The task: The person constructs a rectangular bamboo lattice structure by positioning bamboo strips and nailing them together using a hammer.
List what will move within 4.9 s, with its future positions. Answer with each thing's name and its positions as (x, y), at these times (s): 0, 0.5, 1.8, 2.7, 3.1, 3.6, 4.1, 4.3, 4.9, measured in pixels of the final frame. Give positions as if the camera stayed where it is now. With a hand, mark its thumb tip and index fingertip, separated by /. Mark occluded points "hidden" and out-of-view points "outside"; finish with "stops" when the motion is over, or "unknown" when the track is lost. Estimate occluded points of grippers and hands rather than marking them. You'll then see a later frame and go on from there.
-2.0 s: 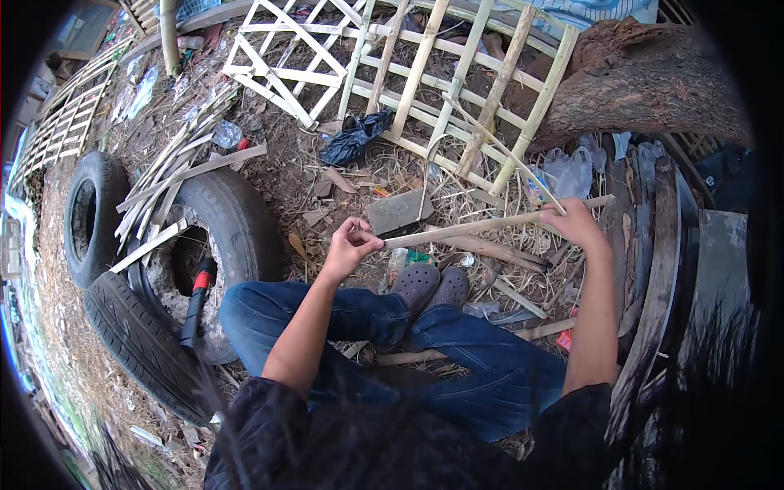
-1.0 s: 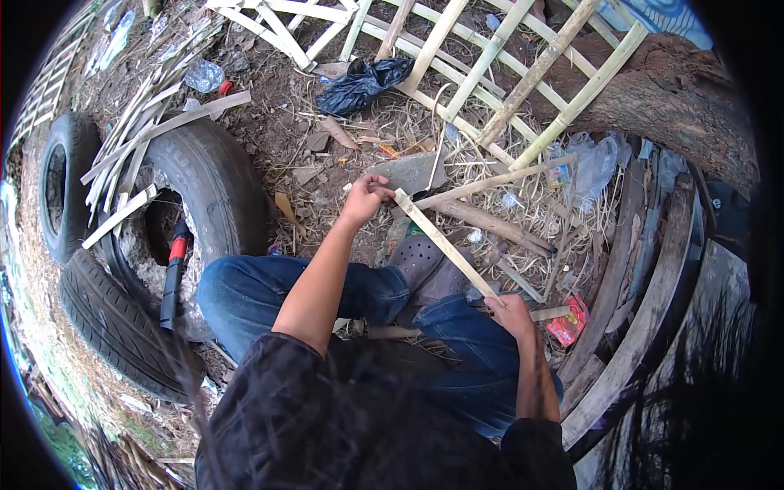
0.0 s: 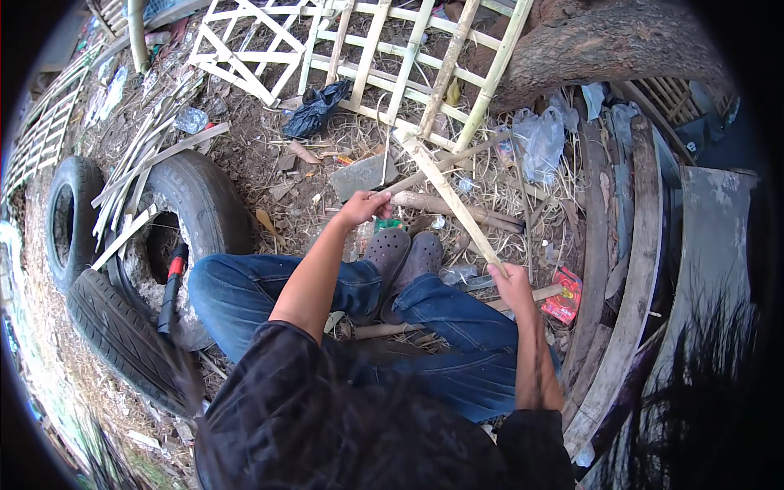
pale wide bamboo strip: (458, 206) (445, 193) (416, 225) (441, 226) (438, 225) (432, 232) (416, 230) (414, 233) (404, 217)
tan narrow bamboo strip: (442, 164) (446, 165) (421, 160) (440, 157) stops
left hand: (388, 193)/(386, 206) (389, 205)/(368, 211) (352, 190)/(345, 184) (377, 192)/(372, 184) (378, 187)/(371, 179) (387, 197)/(392, 180) (418, 250)/(427, 232) (419, 251)/(426, 233) (430, 245)/(436, 234)
right hand: (488, 266)/(492, 271) (476, 255)/(478, 264) (454, 262)/(465, 266) (480, 268)/(493, 274) (476, 268)/(487, 275) (457, 271)/(469, 277) (444, 274)/(459, 282) (443, 278)/(458, 283) (379, 201)/(382, 189)

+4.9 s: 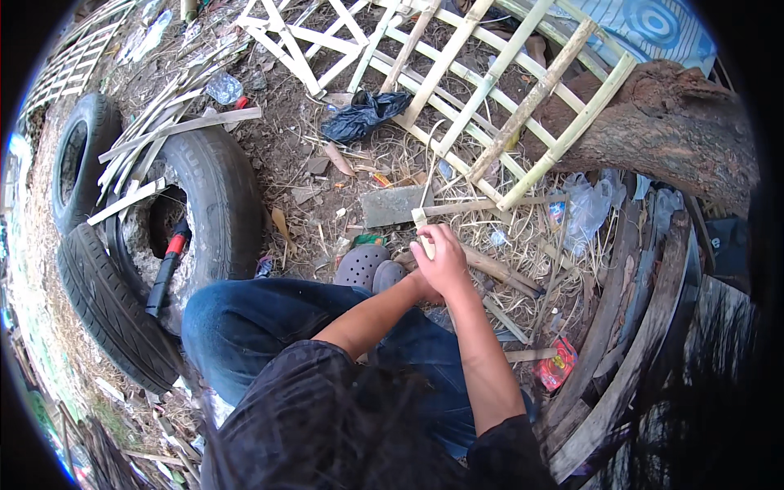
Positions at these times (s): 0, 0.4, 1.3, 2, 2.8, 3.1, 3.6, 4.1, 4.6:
pale wide bamboo strip: (435, 263) (440, 263) (451, 261) (445, 269) (439, 278) (438, 276) (441, 272) (438, 278) (437, 278)
black plastic bag: (364, 116) (364, 116) (378, 147) (372, 137) stops
thin curved bamboo sliver: (431, 168) (431, 168) (431, 168) (431, 168) (431, 168) (431, 168) (431, 168) (436, 169) (416, 159)
small metal nail: hidden hidden hidden (359, 125) (430, 221) (430, 217) (431, 215) hidden hidden
left hand: (450, 294)/(459, 284) (471, 287)/(480, 276) (483, 283)/(494, 271) (473, 276)/(487, 269) (457, 296)/(464, 291) (447, 298)/(460, 287) (446, 301)/(464, 287) (429, 222)/(420, 213) (411, 171)/(403, 172)
right hand: (417, 246)/(424, 234) (366, 147)/(364, 132) (368, 133)/(368, 129) (361, 125)/(365, 122) (432, 222)/(435, 221) stops

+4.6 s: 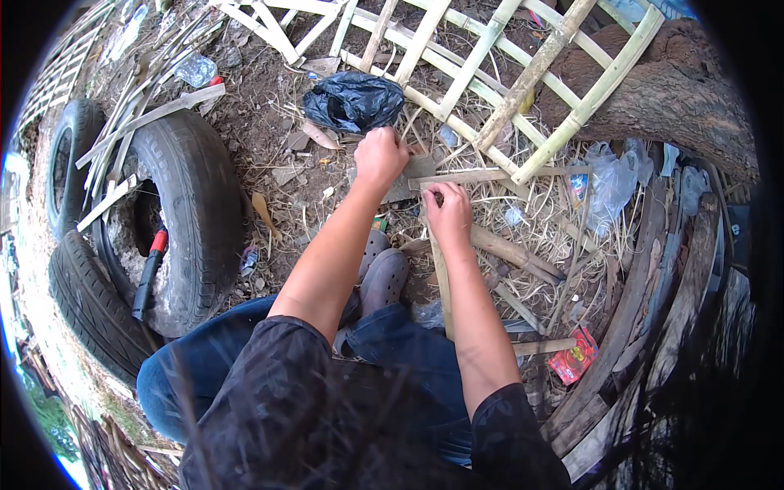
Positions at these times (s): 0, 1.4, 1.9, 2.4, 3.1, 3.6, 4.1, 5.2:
pale wide bamboo strip: (440, 263) (444, 258) (447, 260) (446, 260) (445, 261) (459, 266) (461, 261) (462, 273)
thin curved bamboo sliver: (409, 125) (390, 141) stops
left hand: (403, 140)/(394, 141) (453, 255)/(452, 264) (453, 255)/(454, 265) (453, 258)/(451, 267) (451, 258)/(448, 267) (433, 226)/(415, 227) (423, 187)/(419, 182) (418, 184)/(412, 180)
right hand: (428, 193)/(432, 193) (434, 184)/(439, 184) (432, 178)/(436, 180) (432, 182)/(436, 183) (432, 180)/(435, 182) (433, 182)/(435, 182) (431, 181)/(435, 184) (488, 272)/(495, 271)

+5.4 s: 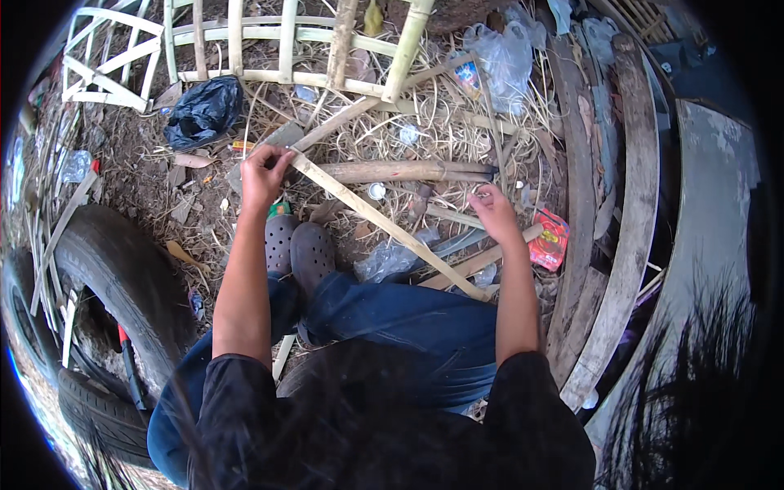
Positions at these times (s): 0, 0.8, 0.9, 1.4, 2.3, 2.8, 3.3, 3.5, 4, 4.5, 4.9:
pale wide bamboo strip: (392, 228) (386, 223) (382, 223) (379, 216) (366, 212) (366, 214) (365, 215) (365, 214) (364, 214) (365, 214) (352, 212)
hammer with pale handle: (453, 216) (449, 214) (445, 211) (457, 208) (147, 184) (155, 185) (145, 192) (143, 195) (147, 196) (142, 198) (129, 199)
right hand: (468, 198)/(477, 194) (466, 231)/(469, 218) (472, 229)/(475, 216) (493, 239)/(498, 237) (365, 179)/(378, 173) (364, 180)/(378, 172) (364, 182)/(377, 175) (363, 179)/(377, 171) (366, 179)/(379, 172) (362, 180)/(375, 173) (358, 180)/(371, 171)

